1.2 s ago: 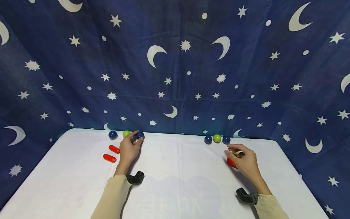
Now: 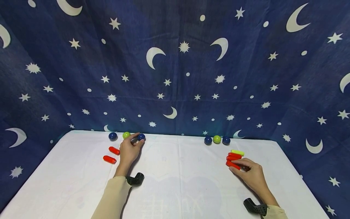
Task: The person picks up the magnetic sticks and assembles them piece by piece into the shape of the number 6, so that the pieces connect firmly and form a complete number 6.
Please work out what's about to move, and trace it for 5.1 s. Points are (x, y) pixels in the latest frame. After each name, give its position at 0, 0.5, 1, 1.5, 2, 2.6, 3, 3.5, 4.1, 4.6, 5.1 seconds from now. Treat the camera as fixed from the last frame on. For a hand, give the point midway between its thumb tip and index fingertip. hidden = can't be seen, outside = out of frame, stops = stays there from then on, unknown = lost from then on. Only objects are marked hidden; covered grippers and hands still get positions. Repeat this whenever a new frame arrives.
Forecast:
blue magnetic ball: (141, 137) (155, 138) (166, 139) stops
red magnetic stick: (233, 165) (233, 166) (233, 165) (233, 164) (208, 151) (184, 139) (179, 138) (176, 138) stops
left hand: (141, 137) (156, 138) (167, 138) stops
right hand: (233, 165) (233, 165) (233, 165) (232, 165) (208, 153) (182, 140) (177, 139) (174, 139) (181, 138) (199, 135) (208, 138)

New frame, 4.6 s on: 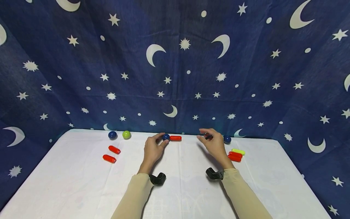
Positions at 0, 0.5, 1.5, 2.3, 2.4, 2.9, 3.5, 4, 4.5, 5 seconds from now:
blue magnetic ball: (209, 139) (209, 139) (195, 138) (185, 139) stops
left hand: (168, 137) (167, 137) (167, 137) (167, 137) (167, 137) (168, 137) (167, 136) (167, 136) (152, 132) (124, 137)
right hand: (200, 134) (208, 137) (194, 138) (184, 138) stops

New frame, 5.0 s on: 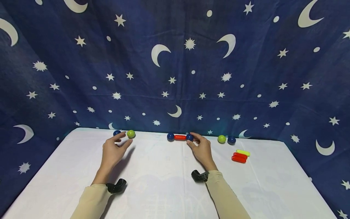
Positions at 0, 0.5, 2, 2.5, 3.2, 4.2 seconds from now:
red magnetic stick: (119, 148) (119, 148) (147, 144) (168, 146) (170, 145) (171, 144)
left hand: (128, 136) (119, 145) (148, 143) (170, 147) (172, 146) (172, 145)

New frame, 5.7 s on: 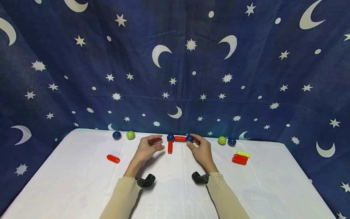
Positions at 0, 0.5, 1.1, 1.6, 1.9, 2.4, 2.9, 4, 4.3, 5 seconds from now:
green magnetic ball: (131, 135) (131, 135) (131, 135) (131, 135) (133, 135) (145, 137) (163, 152) (169, 156) stops
left hand: (163, 143) (144, 134) (130, 133) (130, 134) (133, 134) (145, 137) (164, 153) (172, 158) stops

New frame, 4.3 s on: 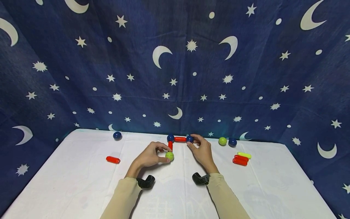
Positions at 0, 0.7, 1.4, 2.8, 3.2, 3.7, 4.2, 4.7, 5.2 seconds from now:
red magnetic stick: (113, 160) (113, 160) (113, 160) (113, 160) (113, 160) (114, 159) (118, 157) (119, 156) (120, 155)
left hand: (172, 158) (172, 158) (172, 157) (119, 150) (115, 156) (115, 160) (121, 157) stops

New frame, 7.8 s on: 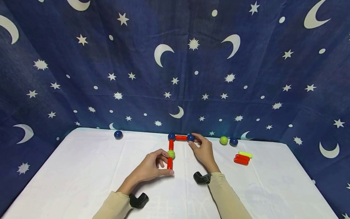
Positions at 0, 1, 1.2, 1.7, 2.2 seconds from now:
left hand: (172, 166) (122, 135) (117, 133) (117, 134) (120, 136)

